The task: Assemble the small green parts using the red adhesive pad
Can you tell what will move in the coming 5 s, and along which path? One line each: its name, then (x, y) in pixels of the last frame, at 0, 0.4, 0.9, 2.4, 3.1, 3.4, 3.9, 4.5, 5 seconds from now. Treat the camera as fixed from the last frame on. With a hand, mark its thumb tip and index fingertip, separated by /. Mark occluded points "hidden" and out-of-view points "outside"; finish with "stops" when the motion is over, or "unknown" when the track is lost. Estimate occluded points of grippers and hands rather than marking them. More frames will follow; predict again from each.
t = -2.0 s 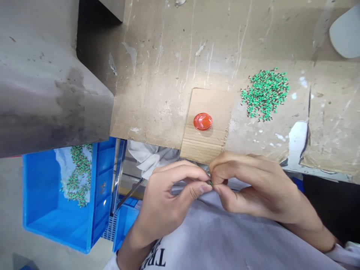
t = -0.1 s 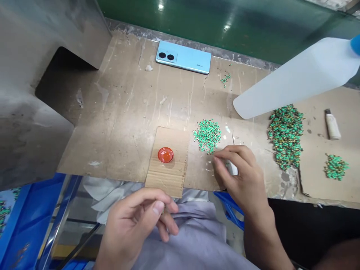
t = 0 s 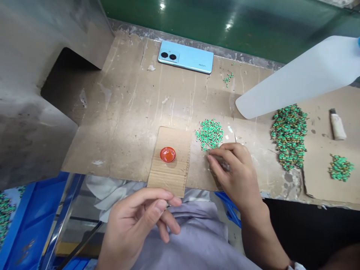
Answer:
small green and brown toy body: (168, 204) (167, 206) (168, 204) hidden (157, 199) (158, 203) (162, 211) stops
tiny green part: hidden hidden (205, 150) (176, 188) (174, 159) (175, 159) (169, 206) (166, 208) (166, 208)
left hand: (168, 198)/(169, 201) (173, 200)/(169, 202) (171, 202)/(170, 204) (170, 198)/(173, 197) (163, 198)/(162, 194) (165, 204)/(157, 203) (173, 213)/(161, 212) (176, 216)/(163, 211) (176, 215)/(164, 209)
right hand: (213, 155)/(210, 156) (212, 154)/(210, 154) (209, 152)/(206, 150) (176, 184)/(176, 190) (176, 160)/(176, 162) (177, 160)/(177, 162) (174, 202)/(169, 211) (171, 205)/(167, 212) (169, 205)/(166, 211)

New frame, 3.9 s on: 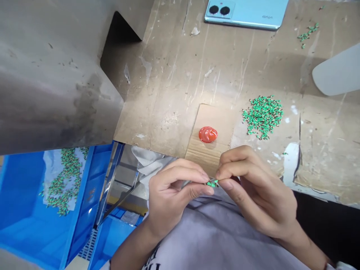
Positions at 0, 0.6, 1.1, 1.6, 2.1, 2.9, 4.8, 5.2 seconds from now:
small green and brown toy body: (211, 184) (212, 184) (211, 184) (210, 183) (212, 184) (211, 180) (203, 176) (210, 195)
left hand: (223, 189)/(213, 184) (227, 192)/(214, 184) (227, 191)/(213, 183) (224, 189)/(216, 183) (224, 188)/(219, 184) (211, 180)/(217, 181) (205, 175)/(207, 174) (216, 192)/(221, 190)
right hand: (222, 179)/(219, 186) (216, 181)/(215, 186) (214, 181)/(214, 185) (215, 181)/(213, 186) (221, 185)/(220, 196) (222, 184)/(216, 189) unknown

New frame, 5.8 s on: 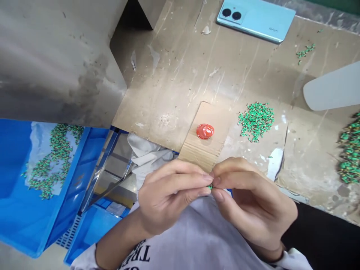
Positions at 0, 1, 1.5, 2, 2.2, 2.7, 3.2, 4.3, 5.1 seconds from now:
small green and brown toy body: (211, 187) (207, 180) (205, 180) (202, 176) (203, 177) (205, 182) (200, 185) (204, 194) (204, 186)
left hand: (214, 188)/(219, 186) (208, 180)/(214, 180) (203, 178)/(208, 185) (204, 178)/(205, 180) (212, 183)/(210, 174) (210, 185)/(206, 192) (200, 185)/(199, 193) (210, 197)/(198, 194) (208, 195)/(203, 192)
right hand: (211, 187)/(214, 194) (206, 182)/(210, 186) (204, 182)/(209, 186) (201, 180)/(203, 183) (204, 180)/(206, 181) (204, 186)/(206, 190) (202, 186)/(200, 194) (198, 196)/(200, 200) (199, 188)/(201, 194)

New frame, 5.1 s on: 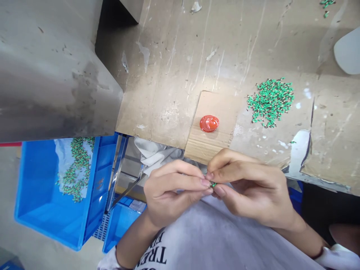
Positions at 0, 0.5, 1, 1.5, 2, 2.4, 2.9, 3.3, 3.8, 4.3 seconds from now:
small green and brown toy body: (213, 184) (212, 186) (211, 180) (209, 177) (207, 176) (206, 179) (207, 183) (205, 181) (206, 179) (208, 182)
left hand: (219, 194)/(211, 191) (220, 198)/(217, 192) (217, 190)/(211, 183) (206, 180)/(212, 174) (206, 178)/(212, 177) (206, 182)/(206, 182) (208, 188)/(207, 193) (215, 185)/(201, 189) (213, 184)/(199, 188) (211, 187)/(212, 180)
right hand: (208, 187)/(210, 194) (208, 187)/(222, 197) (205, 184)/(208, 186) (208, 183)/(206, 183) (209, 183)/(207, 189) (208, 185)/(206, 189) (214, 191)/(216, 202) (211, 188)/(214, 199) (213, 187)/(214, 193) (212, 187)/(213, 189)

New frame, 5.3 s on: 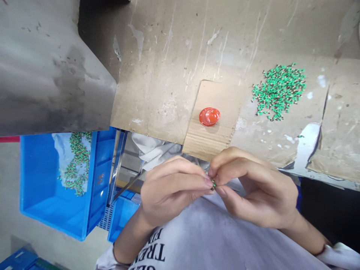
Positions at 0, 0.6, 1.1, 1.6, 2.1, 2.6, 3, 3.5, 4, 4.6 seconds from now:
small green and brown toy body: (213, 184) (209, 185) (207, 191) (215, 195) (216, 192) (214, 193) (213, 195) (213, 193) (211, 191) (213, 190)
left hand: (219, 190)/(212, 191) (211, 182)/(206, 191) (207, 181)/(205, 192) (219, 196)/(205, 198) (217, 192)/(206, 197) (213, 192)/(207, 198) (215, 197)/(206, 198) (217, 205)/(207, 199) (212, 193)/(203, 196) (213, 193)/(205, 196)
right hand: (213, 186)/(217, 193) (213, 186)/(213, 196) (210, 188)/(212, 199) (210, 198)/(209, 201) (212, 198)/(211, 202) (207, 195)/(214, 201) (206, 194)/(220, 203) (205, 194)/(222, 203) (210, 196)/(208, 197) (212, 193)/(213, 200)

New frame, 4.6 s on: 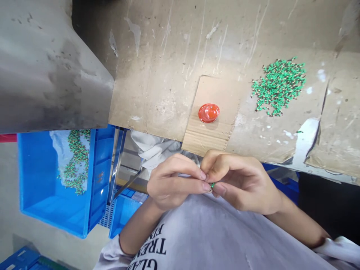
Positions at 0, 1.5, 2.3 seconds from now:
small green and brown toy body: (212, 185) (212, 189) (211, 174)
left hand: (213, 188)/(205, 192) (216, 193)/(199, 201) (222, 184)/(199, 181)
right hand: (211, 188)/(213, 195) (205, 195)/(224, 196) (207, 179)/(211, 180)

